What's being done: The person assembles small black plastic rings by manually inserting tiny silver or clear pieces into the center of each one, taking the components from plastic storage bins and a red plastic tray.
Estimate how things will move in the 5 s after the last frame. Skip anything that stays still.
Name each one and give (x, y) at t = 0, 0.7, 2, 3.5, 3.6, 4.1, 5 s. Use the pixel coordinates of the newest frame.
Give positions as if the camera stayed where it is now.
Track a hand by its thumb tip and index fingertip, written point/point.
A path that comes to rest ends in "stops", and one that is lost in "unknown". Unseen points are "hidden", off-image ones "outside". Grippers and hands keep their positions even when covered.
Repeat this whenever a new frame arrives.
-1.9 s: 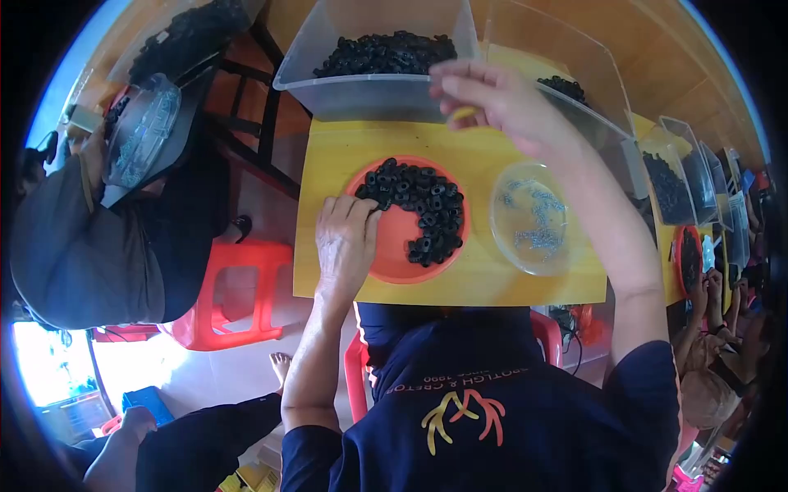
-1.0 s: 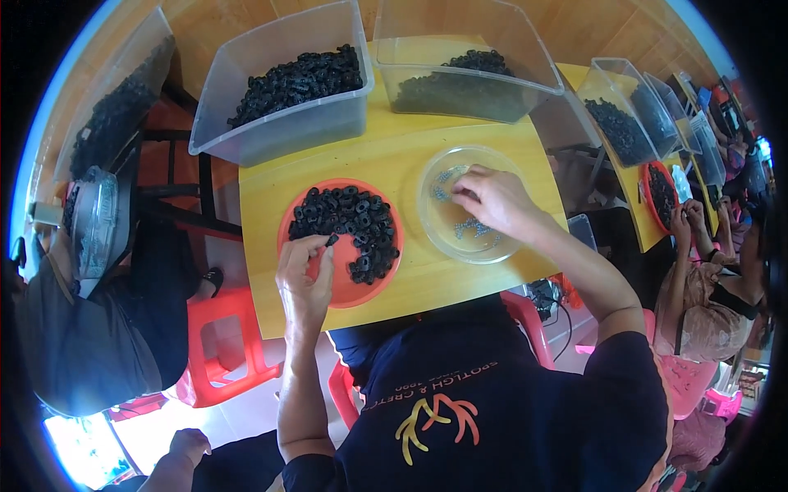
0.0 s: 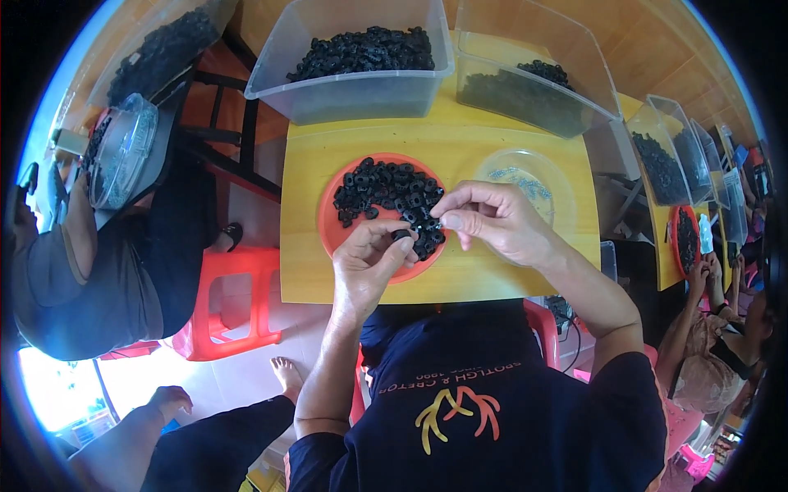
black plastic ring: (401, 235) (393, 252) (361, 250) (402, 254) (399, 241) (387, 233) hidden
tiny silver spring: (433, 221) hidden (364, 250) hidden hidden hidden hidden
left hand: (405, 241)/(402, 226) (401, 262)/(403, 245) (358, 259)/(354, 244) (402, 259)/(400, 246) (405, 253)/(397, 223) (394, 244)/(385, 207) (373, 236)/(372, 223)
right hand: (448, 221)/(436, 218) (410, 268)/(399, 252) (377, 234)/(369, 228) (409, 251)/(397, 255) (411, 234)/(386, 245) (394, 219)/(376, 224) (495, 133)/(482, 134)

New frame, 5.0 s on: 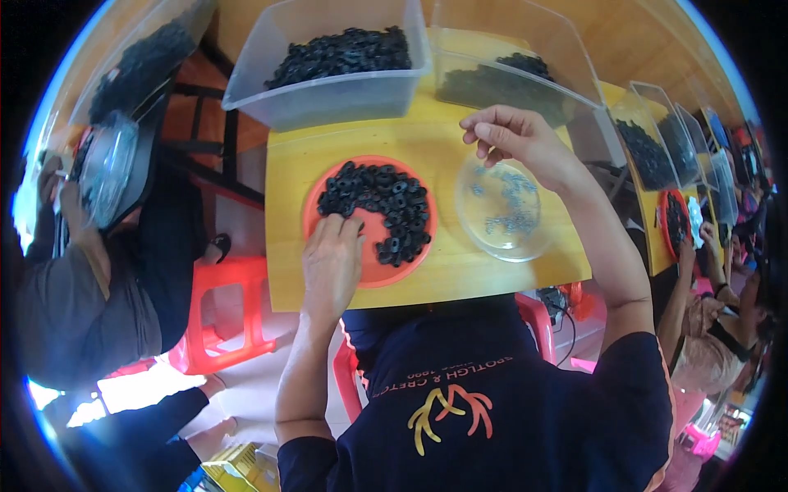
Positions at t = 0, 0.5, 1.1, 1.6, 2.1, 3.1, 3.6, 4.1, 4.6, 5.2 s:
black plastic ring: hidden (360, 243) (359, 243) (362, 244) (391, 238) (353, 259) (310, 272) (349, 253) (369, 246) (404, 274)
tiny silver spring: hidden hidden hidden (494, 180) (439, 245) (355, 257) (311, 271) (351, 253) hidden hidden
left hand: (361, 239)/(359, 226) (362, 249)/(360, 236) (361, 252)/(359, 239) (366, 254)/(361, 236) (392, 248)/(386, 226) (343, 265)/(340, 254) (306, 279)/(301, 267) (343, 261)/(340, 246) (363, 254)/(360, 240) (399, 278)/(395, 265)
right hand: (478, 129)/(465, 130) (492, 195)/(494, 188) (495, 196)/(497, 191) (496, 187)/(496, 183) (447, 243)/(446, 235) (380, 255)/(367, 244) (357, 231)/(357, 221) (376, 242)/(364, 233) (382, 238)/(374, 236) (417, 275)/(420, 272)

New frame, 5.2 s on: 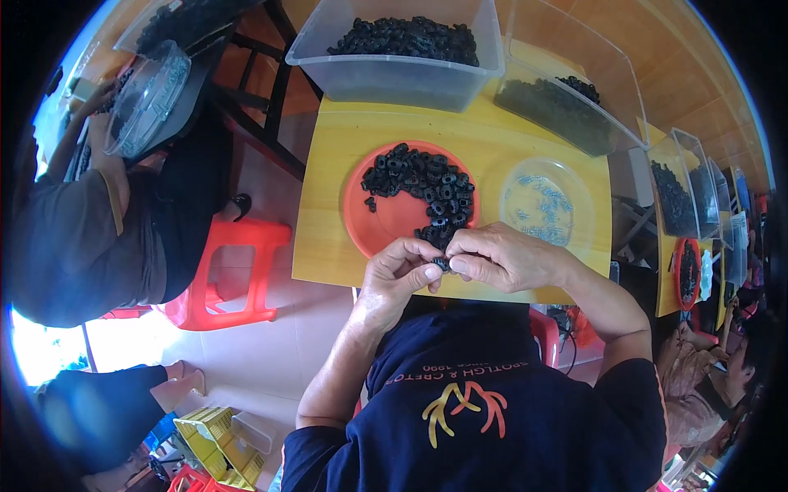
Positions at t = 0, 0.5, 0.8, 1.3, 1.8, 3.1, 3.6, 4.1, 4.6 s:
black plastic ring: (441, 263) (444, 262) (440, 237) (436, 223) (439, 74) hidden hidden hidden hidden
black plastic ring: hidden hidden hidden hidden hidden hidden (403, 210) (430, 224) (453, 230)
left hand: (434, 266)/(433, 253) (442, 268)/(438, 257) (440, 245)/(435, 230) (434, 232)/(442, 199) (385, 218)/(377, 188) (396, 204)/(393, 192) (401, 218)/(401, 208) (426, 233)/(428, 217) (457, 237)/(457, 223)
right hand: (455, 267)/(456, 264) (456, 269)/(466, 263) (448, 245)/(452, 249) (457, 206)/(426, 223) (444, 61)/(435, 87) (554, 191)/(550, 187) (509, 206)/(513, 194) (525, 195)/(520, 185) (492, 227)/(480, 223)

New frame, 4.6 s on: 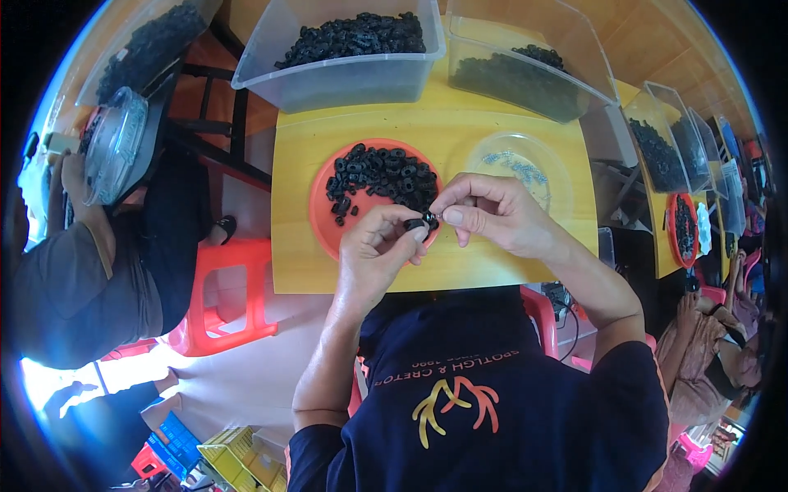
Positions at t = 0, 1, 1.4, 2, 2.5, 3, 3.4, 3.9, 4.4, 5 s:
black plastic ring: (415, 224) (366, 264) (335, 259) (349, 233) (366, 236) (378, 243) (386, 248) (388, 251) (391, 236) (397, 238)
tiny silver spring: (430, 216) (367, 264) (336, 257) hidden hidden hidden hidden hidden hidden hidden
small black plastic insert: (355, 210) (355, 210) (354, 216) (352, 228) (370, 231) (383, 238) hidden hidden hidden hidden
left hand: (421, 230)/(418, 216) (366, 274)/(369, 254) (338, 269)/(335, 255) (347, 244)/(349, 230) (364, 244)/(368, 231) (374, 250)/(380, 239) (380, 255)/(387, 244) (385, 256)/(384, 247) (390, 241)/(389, 235) (393, 241)/(393, 236)
right hand: (451, 215)/(438, 212) (382, 207)/(379, 197) (363, 216)/(363, 204) (354, 221)/(359, 227) (375, 228)/(381, 227) (388, 235)/(397, 238) (400, 246)/(416, 237) (399, 249)/(417, 247) (411, 239)/(422, 233) (418, 238)/(428, 237)

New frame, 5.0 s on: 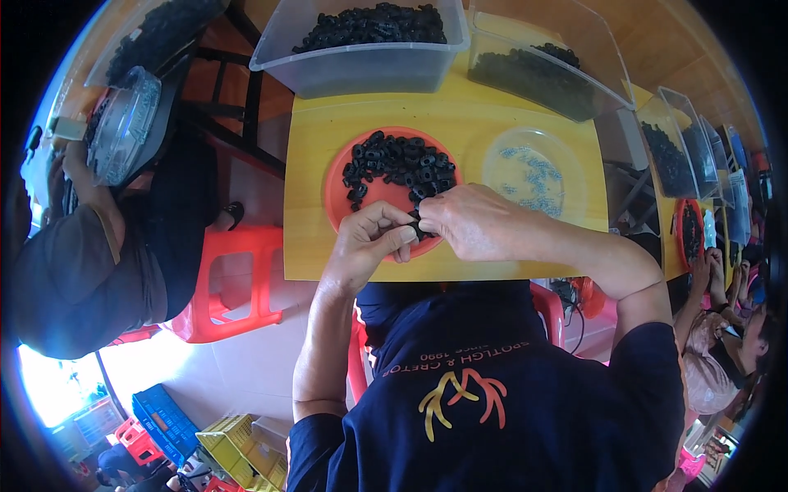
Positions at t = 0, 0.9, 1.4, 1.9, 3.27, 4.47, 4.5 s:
black plastic ring: (415, 228) (411, 221) (406, 211) hidden hidden hidden hidden
black plastic ring: hidden hidden hidden hidden (360, 191) (417, 216) (417, 217)
left hand: (411, 230)/(411, 225) (414, 232)/(418, 196) (411, 216)/(413, 186) (327, 16)/outside (358, 197)/(354, 186) (426, 223)/(423, 193) (427, 223)/(424, 192)
right hand: (436, 228)/(446, 228) (425, 205)/(396, 223) (428, 200)/(397, 213) (539, 116)/(527, 113) (510, 196)/(517, 187) (459, 188)/(442, 187) (460, 188)/(442, 187)

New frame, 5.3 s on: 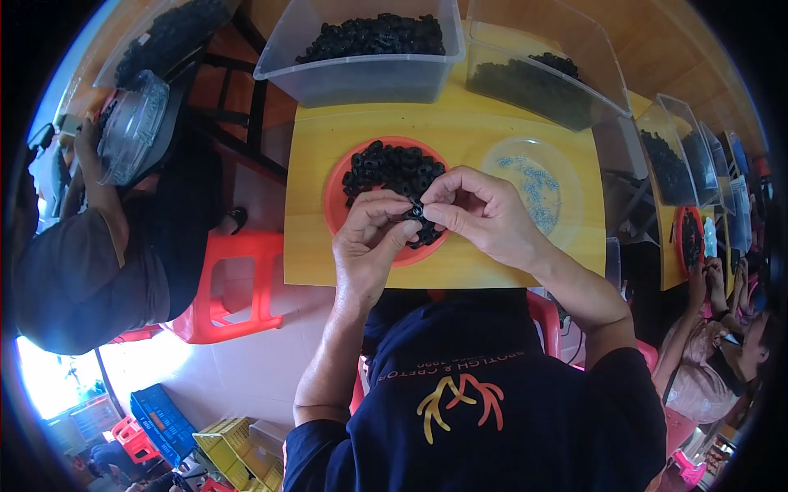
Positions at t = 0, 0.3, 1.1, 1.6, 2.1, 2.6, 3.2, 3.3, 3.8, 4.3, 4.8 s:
black plastic ring: (414, 213) (407, 219) (333, 251) (334, 251) (346, 240) (378, 226) (404, 237) (408, 239) (414, 229) (407, 213) hidden
tiny silver spring: (419, 207) (390, 221) (333, 251) (334, 251) (347, 239) hidden hidden hidden hidden hidden hidden
left hand: (411, 226)/(405, 204) (409, 230)/(401, 211) (338, 260)/(324, 250) (338, 259)/(326, 249) (348, 248)/(341, 234) (375, 235)/(372, 219) (405, 247)/(403, 230) (410, 249)/(408, 233) (412, 236)/(410, 224) (408, 219)/(412, 190) (381, 218)/(360, 180)
right hand: (432, 214)/(428, 202) (422, 226)/(419, 212) (376, 207)/(375, 201) (375, 226)/(370, 218) (379, 223)/(374, 214) (385, 220)/(379, 217) (414, 237)/(424, 236) (417, 243)/(428, 240) (423, 229)/(426, 229) (421, 196)/(384, 211) (387, 26)/(386, 29)

